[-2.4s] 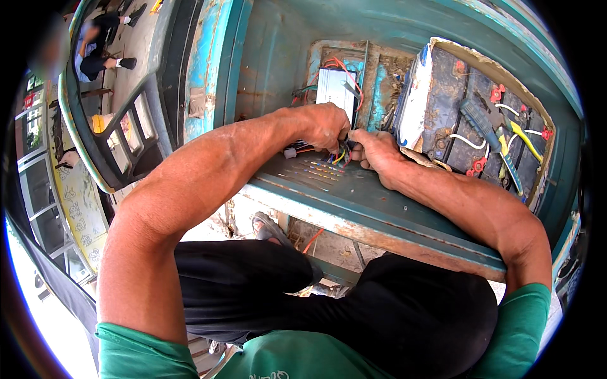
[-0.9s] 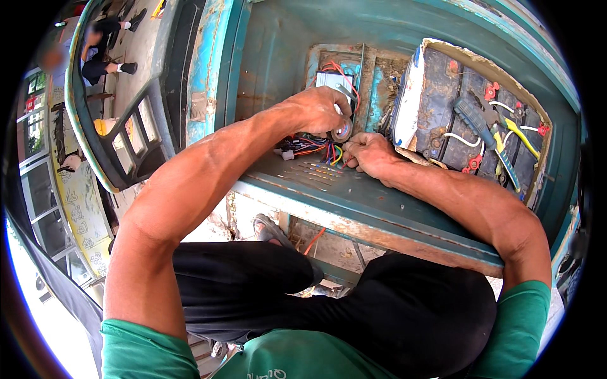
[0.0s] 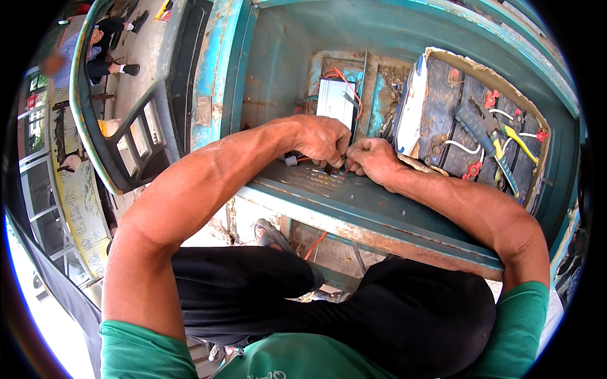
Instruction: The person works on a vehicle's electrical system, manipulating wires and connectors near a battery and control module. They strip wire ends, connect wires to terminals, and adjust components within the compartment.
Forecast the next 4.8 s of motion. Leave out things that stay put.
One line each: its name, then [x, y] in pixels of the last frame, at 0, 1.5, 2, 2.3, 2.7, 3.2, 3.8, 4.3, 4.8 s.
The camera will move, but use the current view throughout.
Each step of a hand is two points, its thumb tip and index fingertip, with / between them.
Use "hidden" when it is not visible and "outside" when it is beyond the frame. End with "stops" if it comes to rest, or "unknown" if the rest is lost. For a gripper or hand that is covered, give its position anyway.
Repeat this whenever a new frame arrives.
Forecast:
roll of black electrical tape: [340, 164] [340, 155] [336, 155] [337, 155] [341, 148] [346, 140] [337, 140] [332, 150] [335, 163]
bundle of multicolored wires: [338, 171] [341, 164] [337, 165] [337, 166] [328, 158] [330, 156] [329, 157] [335, 163] [340, 171]
left hand: [338, 168]/[334, 155] [327, 168]/[334, 149] [323, 167]/[331, 150] [323, 168]/[329, 151] [335, 146]/[332, 145] [345, 138]/[348, 120] [336, 139]/[341, 127] [326, 158]/[328, 134] [328, 171]/[324, 155]
right hand: [347, 150]/[348, 158] [346, 153]/[346, 152] [340, 155]/[343, 158] [340, 157]/[341, 159] [339, 167]/[338, 164] [342, 160]/[349, 160] [336, 153]/[337, 158] [343, 150]/[342, 157] [344, 154]/[345, 157]

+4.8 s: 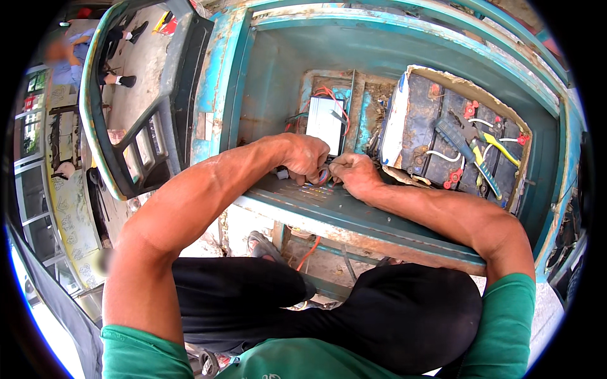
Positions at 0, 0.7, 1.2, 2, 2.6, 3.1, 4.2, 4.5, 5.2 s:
bundle of multicolored wires: [328, 184] [331, 174] [333, 175] [332, 173] [320, 174] [320, 173] [320, 168] [321, 168] [325, 182]
left hand: [316, 183]/[312, 168] [323, 184]/[329, 175] [323, 185]/[326, 168] [315, 182]/[321, 171] [313, 182]/[320, 162] [315, 178]/[320, 160] [328, 148]/[327, 144] [328, 150]/[325, 152] [330, 178]/[324, 163]

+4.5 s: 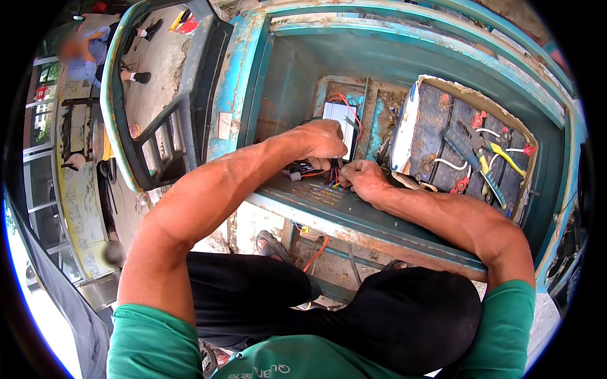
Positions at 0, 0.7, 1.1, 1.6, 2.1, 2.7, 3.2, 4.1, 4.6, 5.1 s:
roll of black electrical tape: hidden [339, 173] [338, 173] [340, 177] [341, 177] [341, 180] [352, 171] [347, 166] stops
bundle of multicolored wires: [333, 172] [336, 186] [335, 186] [335, 187] [331, 182] [325, 176] [335, 177] [332, 175] stops
left hand: [341, 155]/[337, 157] [341, 182]/[336, 168] [329, 192]/[335, 169] [328, 189]/[335, 169] [331, 188]/[340, 166] [325, 174]/[336, 164] [330, 170]/[334, 168] [333, 167]/[334, 165] [336, 165]/[338, 161] [337, 167]/[338, 163]
right hand: [341, 170]/[341, 177] [345, 167]/[342, 174] [341, 178]/[342, 170] [344, 173]/[344, 169] [347, 177]/[343, 174] [351, 174]/[354, 168] [359, 174]/[361, 164] [353, 174]/[348, 150] [341, 179]/[349, 163] [334, 180]/[347, 167]

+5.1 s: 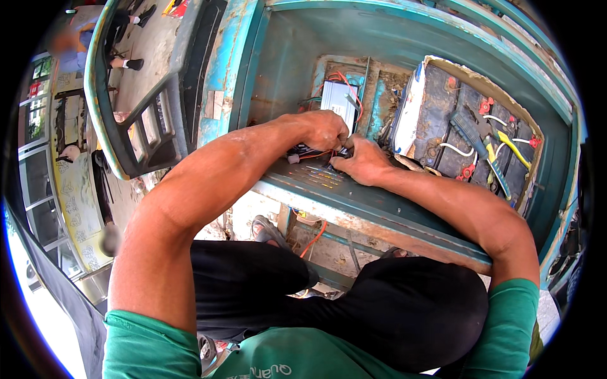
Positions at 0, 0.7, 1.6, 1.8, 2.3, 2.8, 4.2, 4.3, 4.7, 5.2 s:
roll of black electrical tape: [345, 152] [356, 150] [343, 158] [344, 156] [342, 156] [347, 156] [360, 152] [359, 153] [358, 161] [350, 144]
bundle of multicolored wires: [328, 154] [333, 159] [329, 155] [327, 156] [320, 158] [325, 161] [334, 161] stops
left hand: [337, 149]/[338, 146] [341, 154]/[336, 148] [338, 147]/[335, 144] [340, 148]/[335, 145] [333, 161]/[332, 149] [331, 161]/[330, 150] [340, 152]/[343, 153] [340, 152]/[343, 152] [344, 156]/[344, 153] [342, 147]/[342, 142]
right hand: [333, 163]/[347, 150] [344, 158]/[358, 149] [341, 168]/[349, 148] [337, 169]/[352, 154] [336, 172]/[353, 146] [338, 168]/[353, 155] [344, 158]/[357, 149] [344, 164]/[357, 151] [347, 171]/[362, 162] [334, 155]/[341, 154]

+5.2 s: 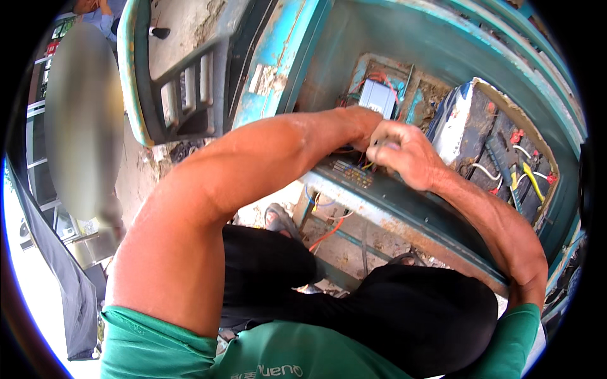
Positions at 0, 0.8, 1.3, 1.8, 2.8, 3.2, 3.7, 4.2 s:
roll of black electrical tape: [389, 145] [396, 135] [396, 136] [388, 131] hidden hidden hidden hidden
left hand: [373, 146]/[372, 141] [365, 144]/[373, 144] [362, 144]/[363, 140] [353, 138]/[354, 128] [315, 203]/[324, 165] [315, 200]/[322, 162] [316, 203]/[324, 163] [315, 197]/[319, 163]
right hand: [373, 154]/[377, 153] [385, 117]/[382, 125] [385, 118]/[382, 124] [381, 135]/[382, 137] [374, 172]/[383, 173] [377, 162]/[388, 167] [384, 173]/[391, 179] [374, 168]/[377, 167]

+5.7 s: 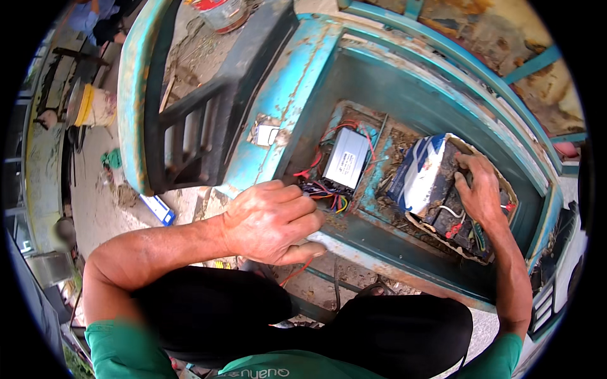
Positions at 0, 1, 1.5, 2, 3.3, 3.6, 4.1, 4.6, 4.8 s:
right hand: [461, 177]/[462, 160] [310, 184]/[302, 168] [329, 176]/[322, 164] [320, 180]/[314, 165] [321, 185]/[318, 171] [326, 187]/[322, 173] [334, 190]/[328, 178] [339, 190]/[333, 179] [327, 182]/[323, 174]

